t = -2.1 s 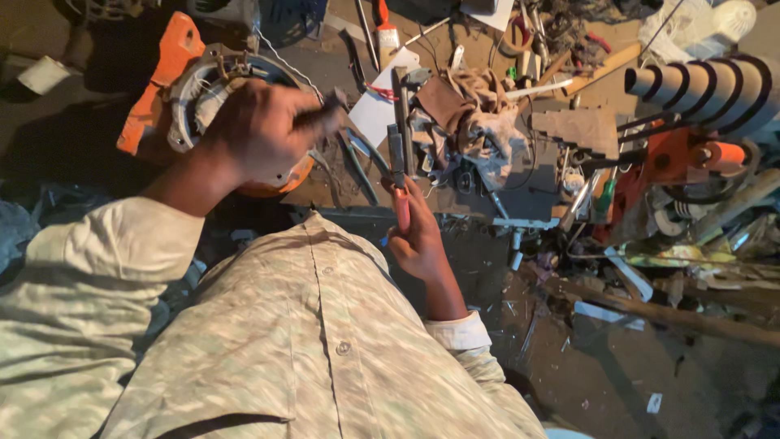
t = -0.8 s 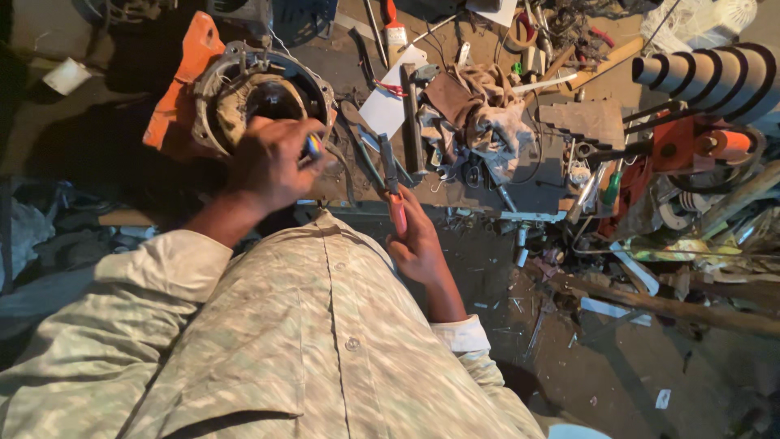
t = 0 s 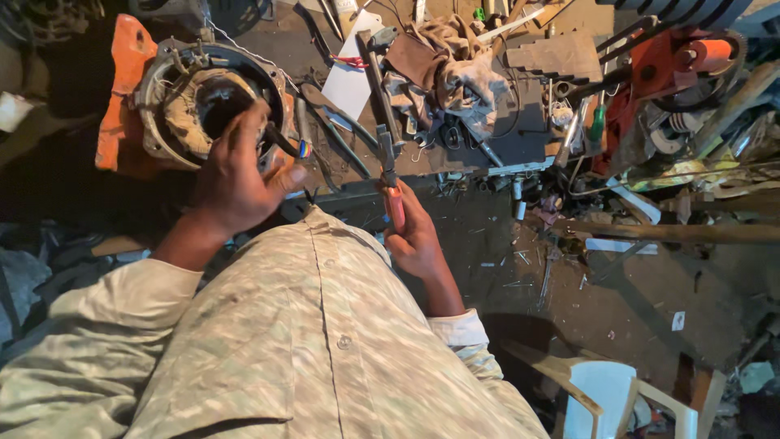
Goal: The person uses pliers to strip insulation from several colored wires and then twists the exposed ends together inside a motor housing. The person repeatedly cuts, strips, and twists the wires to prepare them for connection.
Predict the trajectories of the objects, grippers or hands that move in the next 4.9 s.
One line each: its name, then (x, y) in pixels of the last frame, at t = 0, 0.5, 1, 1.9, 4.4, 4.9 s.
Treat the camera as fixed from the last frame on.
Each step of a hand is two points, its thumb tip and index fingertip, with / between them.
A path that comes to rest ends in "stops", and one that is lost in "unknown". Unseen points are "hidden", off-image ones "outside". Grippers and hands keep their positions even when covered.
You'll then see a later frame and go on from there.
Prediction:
red-handled pliers: (390, 185) (379, 194) (397, 180) (374, 229) (556, 358) (493, 315)
black cable with colored wires: (288, 144) (320, 166) (343, 128) (333, 167) hidden (332, 199)
left hand: (304, 166)/(261, 103) (314, 177)/(338, 147) (334, 142)/(329, 137) (348, 157)/(329, 157) unknown
right hand: (393, 237)/(380, 185) (390, 243)/(375, 200) (415, 227)/(406, 187) (384, 270)/(386, 229) (538, 399)/(546, 362) (472, 353)/(468, 322)

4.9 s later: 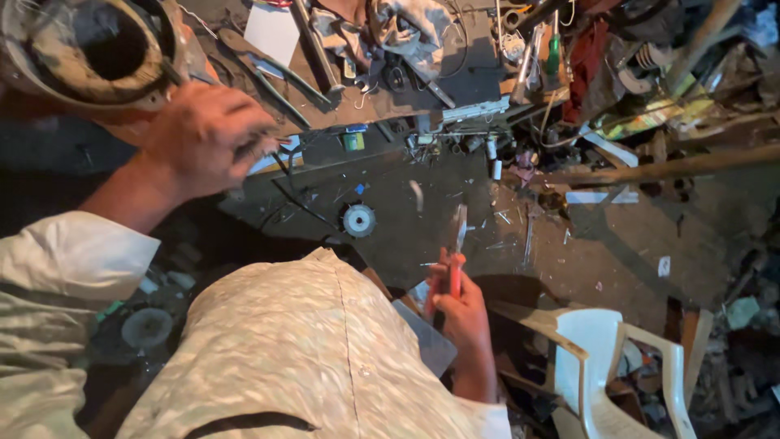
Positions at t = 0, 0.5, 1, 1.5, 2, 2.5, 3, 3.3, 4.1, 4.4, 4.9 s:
red-handled pliers: (455, 260) (347, 215) (298, 100) (294, 80) (275, 80) (310, 82) (273, 61) stops
black cable with colored wires: (250, 140) (245, 125) (220, 119) (225, 128) (222, 131) (242, 132) (235, 124) (237, 117) (239, 119) (241, 121) (240, 128)
left hand: (268, 141)/(263, 127) (258, 128)/(257, 120) (226, 101)/(228, 102) (231, 117)/(233, 115) (229, 118)/(228, 131) (237, 100)/(242, 111) (235, 102)/(237, 112) (231, 93)/(232, 104) (233, 104)/(230, 108) (238, 110)/(234, 109) (238, 102)/(228, 110)
right hand: (438, 302)/(433, 272) (332, 260)/(333, 214) (269, 144)/(280, 120) (266, 124)/(267, 110) (265, 117)/(254, 105) (288, 105)/(290, 105) (276, 78)/(284, 54) (270, 98)/(274, 96) (253, 107)/(259, 115) (250, 115)/(253, 115) (255, 108)/(264, 128)

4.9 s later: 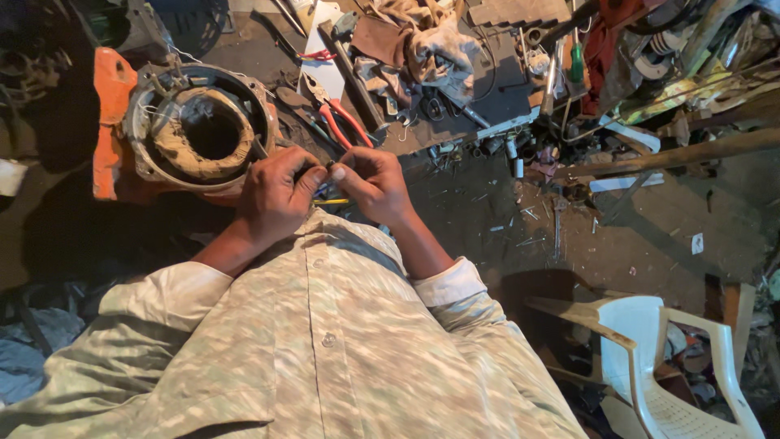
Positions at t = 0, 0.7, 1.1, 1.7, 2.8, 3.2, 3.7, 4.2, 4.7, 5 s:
black cable with colored wires: (323, 185) (311, 187) (314, 180) (293, 182) (268, 178) (270, 175) (278, 163) (274, 172) (285, 185) (284, 178)
left hand: (323, 166)/(313, 172) (309, 166)/(312, 179) (311, 159)/(310, 171) (291, 157)/(287, 151) (287, 161)/(290, 157) (291, 154)/(294, 148) (297, 151)/(304, 147) (288, 156)/(297, 156) stops
right hand: (333, 166)/(339, 181) (321, 174)/(326, 186) (335, 170)/(329, 170) (305, 195)/(313, 178) (281, 209)/(273, 183) (286, 198)/(278, 178) (282, 187)/(305, 181) (278, 194)/(294, 194) (293, 187)/(292, 188) (292, 181)/(293, 188)

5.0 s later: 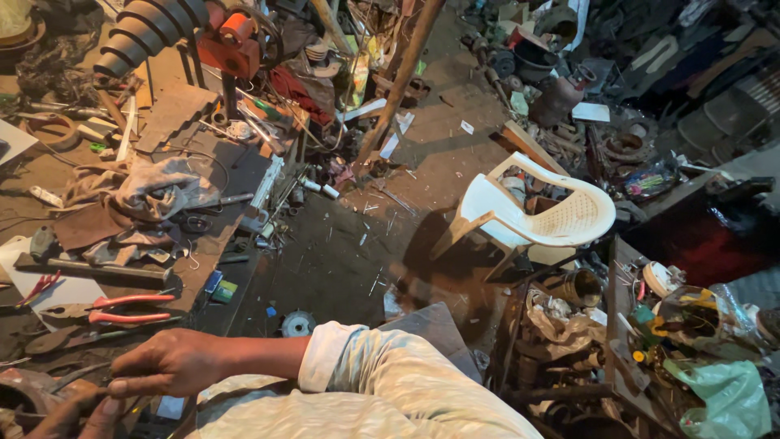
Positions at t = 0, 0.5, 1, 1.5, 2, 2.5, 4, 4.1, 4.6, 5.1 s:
black cable with colored wires: (116, 399) (118, 390) (113, 393) (103, 393) (106, 392) (105, 396) (125, 398) (124, 399) (120, 393) (135, 376)
left hand: (109, 374)/(118, 375) (115, 382)/(125, 389) (107, 392)/(117, 388) (105, 397)/(113, 383) (103, 398)/(105, 388) (104, 395)/(104, 385) (121, 411)/(114, 378) (117, 410)/(109, 379) (114, 396)/(106, 381) (126, 389)/(125, 376)
right hand: (117, 392)/(131, 396) (117, 378)/(124, 400) (104, 375)/(106, 401) (112, 389)/(120, 389) (117, 385)/(121, 384) (112, 387)/(121, 393) (135, 395)/(122, 391) (136, 395)/(121, 389) (126, 388)/(118, 386) (157, 354)/(148, 349)

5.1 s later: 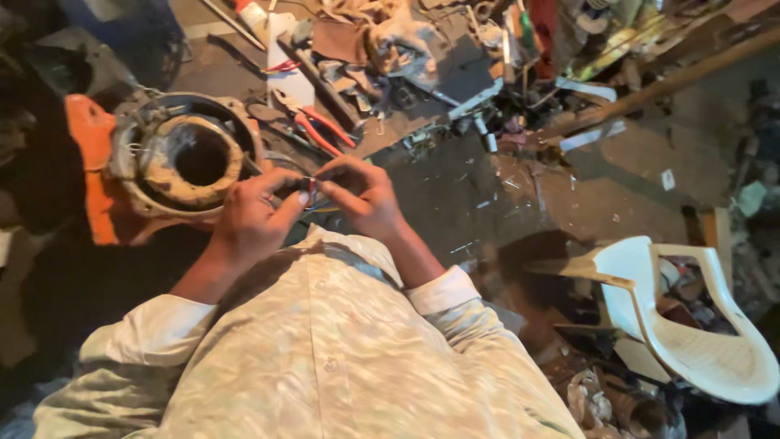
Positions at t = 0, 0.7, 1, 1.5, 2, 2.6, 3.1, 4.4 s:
red-handled pliers: (306, 118) (305, 116) (306, 120) (375, 134) (401, 164) (401, 173) (393, 181) (403, 171)
black cable with colored wires: (306, 191) (306, 196) (309, 198) (318, 180) (336, 165) (340, 178) (327, 179) (335, 160)
left hand: (298, 197)/(301, 186) (301, 189)/(304, 187) (305, 187)/(308, 184) (317, 171)/(313, 166) (335, 166)/(325, 164) (335, 182)/(326, 184) (325, 172)/(324, 177) (331, 129)/(331, 153)
right hand: (327, 187)/(323, 178) (316, 154)/(324, 118) (310, 134)/(313, 110) (410, 167)/(377, 147) (434, 202)/(411, 171) (423, 200)/(419, 182) (406, 193)/(416, 192) (428, 179)/(425, 181)

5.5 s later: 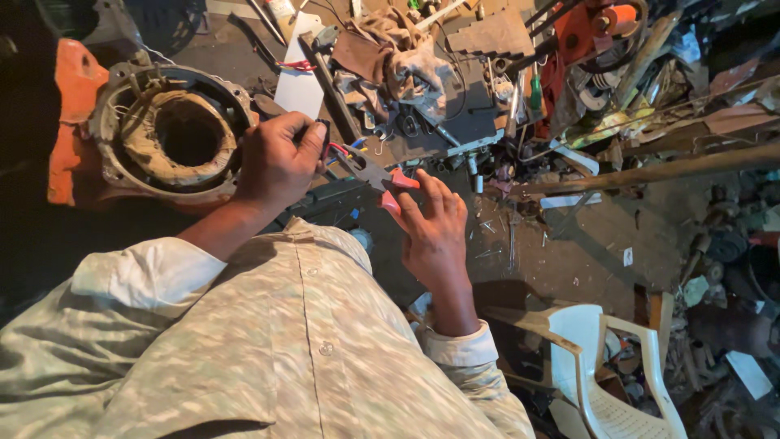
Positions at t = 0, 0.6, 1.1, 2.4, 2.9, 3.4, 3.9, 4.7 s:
red-handled pliers: (390, 187) (383, 184) (381, 215) (393, 192) (333, 175) (324, 156) (328, 170) (342, 192)
black cable with colored wires: (330, 148) (331, 127) (305, 134) (289, 160) (281, 158) (278, 153) (286, 159) (297, 164)
left hand: (322, 124)/(319, 146) (325, 94)/(317, 116) (286, 50)/(288, 82) (306, 164)/(300, 173) (292, 178)/(283, 173) (286, 181)/(276, 183) (297, 188)/(280, 187) (285, 196)/(286, 187)
right hand: (406, 224)/(399, 191) (405, 231)/(394, 198) (408, 259)/(388, 221) (401, 236)/(391, 219) (367, 210)/(334, 174) (350, 186)/(327, 154) (337, 181)/(336, 168) (363, 227)/(335, 207)

